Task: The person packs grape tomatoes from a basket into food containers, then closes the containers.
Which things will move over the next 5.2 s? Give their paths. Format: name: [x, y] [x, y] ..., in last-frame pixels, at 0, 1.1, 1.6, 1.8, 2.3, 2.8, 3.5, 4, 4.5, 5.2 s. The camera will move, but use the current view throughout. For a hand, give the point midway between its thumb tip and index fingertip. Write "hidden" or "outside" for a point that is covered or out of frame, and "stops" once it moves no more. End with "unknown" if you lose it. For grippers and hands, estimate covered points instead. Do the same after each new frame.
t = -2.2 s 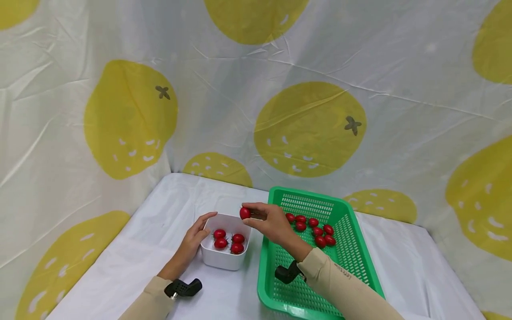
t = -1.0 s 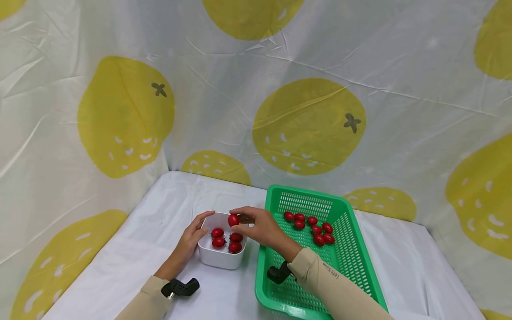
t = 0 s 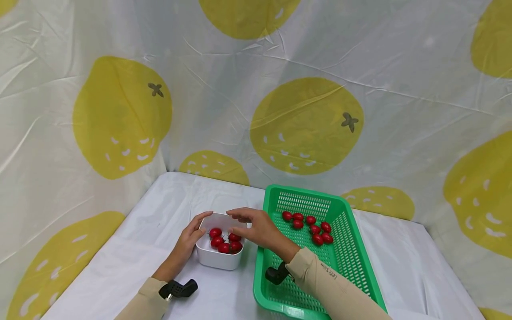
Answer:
right hand: [232, 222] [234, 218] [249, 216] [258, 213] [279, 207] [289, 205] [293, 210] [291, 214] [289, 216] [288, 219]

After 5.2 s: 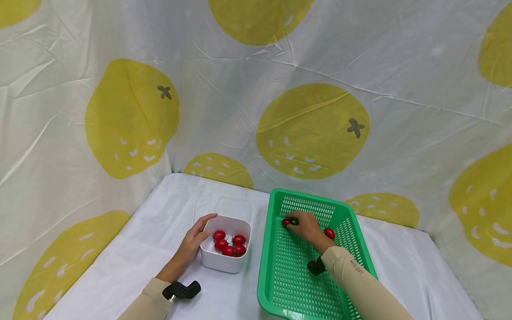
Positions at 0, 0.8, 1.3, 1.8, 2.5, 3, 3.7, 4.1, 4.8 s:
red grape tomato: [286, 222] [285, 224] [285, 223] [286, 219] [284, 217] [276, 215] [247, 224] [240, 228] [232, 237]
right hand: [292, 222] [291, 224] [290, 224] [291, 220] [289, 218] [281, 217] [252, 226] [244, 229] [243, 228]

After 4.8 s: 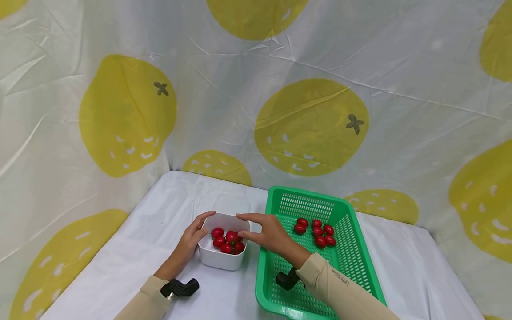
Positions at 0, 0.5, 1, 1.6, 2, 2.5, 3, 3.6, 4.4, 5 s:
red grape tomato: [299, 229] [299, 229] [299, 229] [299, 229] [299, 229] [299, 229] [299, 229] [297, 232] [296, 232] [291, 223]
right hand: [242, 226] [243, 226] [249, 218] [282, 216] [296, 217] [304, 219] [305, 224] [301, 231] [300, 233] [296, 224]

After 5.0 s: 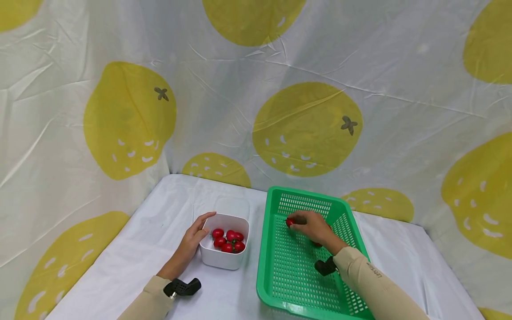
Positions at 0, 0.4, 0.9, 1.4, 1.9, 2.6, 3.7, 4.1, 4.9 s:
red grape tomato: [290, 222] [289, 212] [280, 211] [259, 215] [243, 220] [232, 227] [210, 248] stops
right hand: [295, 223] [295, 215] [286, 213] [264, 217] [248, 221] [235, 227] [234, 226] [237, 223] [277, 215]

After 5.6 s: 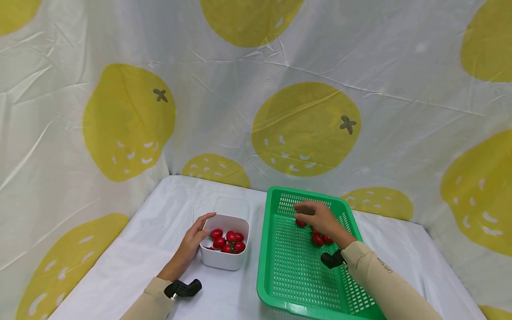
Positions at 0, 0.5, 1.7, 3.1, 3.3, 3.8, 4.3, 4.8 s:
red grape tomato: [301, 222] [301, 222] [295, 228] [289, 218] [288, 215] [282, 208] [271, 206] [254, 209]
right hand: [300, 213] [306, 217] [300, 228] [294, 220] [293, 217] [288, 211] [276, 207] [259, 209]

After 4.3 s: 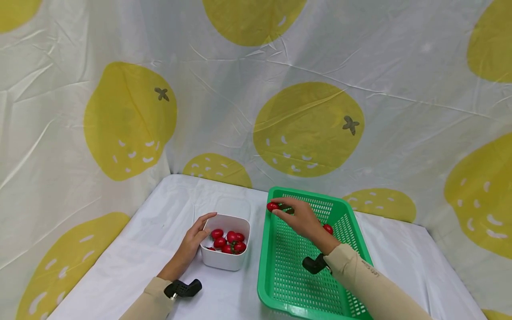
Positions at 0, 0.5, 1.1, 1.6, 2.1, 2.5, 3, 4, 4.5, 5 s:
red grape tomato: [272, 206] [255, 209] [235, 215] [228, 222] [227, 226] [219, 247] stops
right hand: [278, 208] [260, 210] [240, 215] [233, 221] [233, 225] [234, 224] [233, 224] [263, 212] [295, 211] [324, 209]

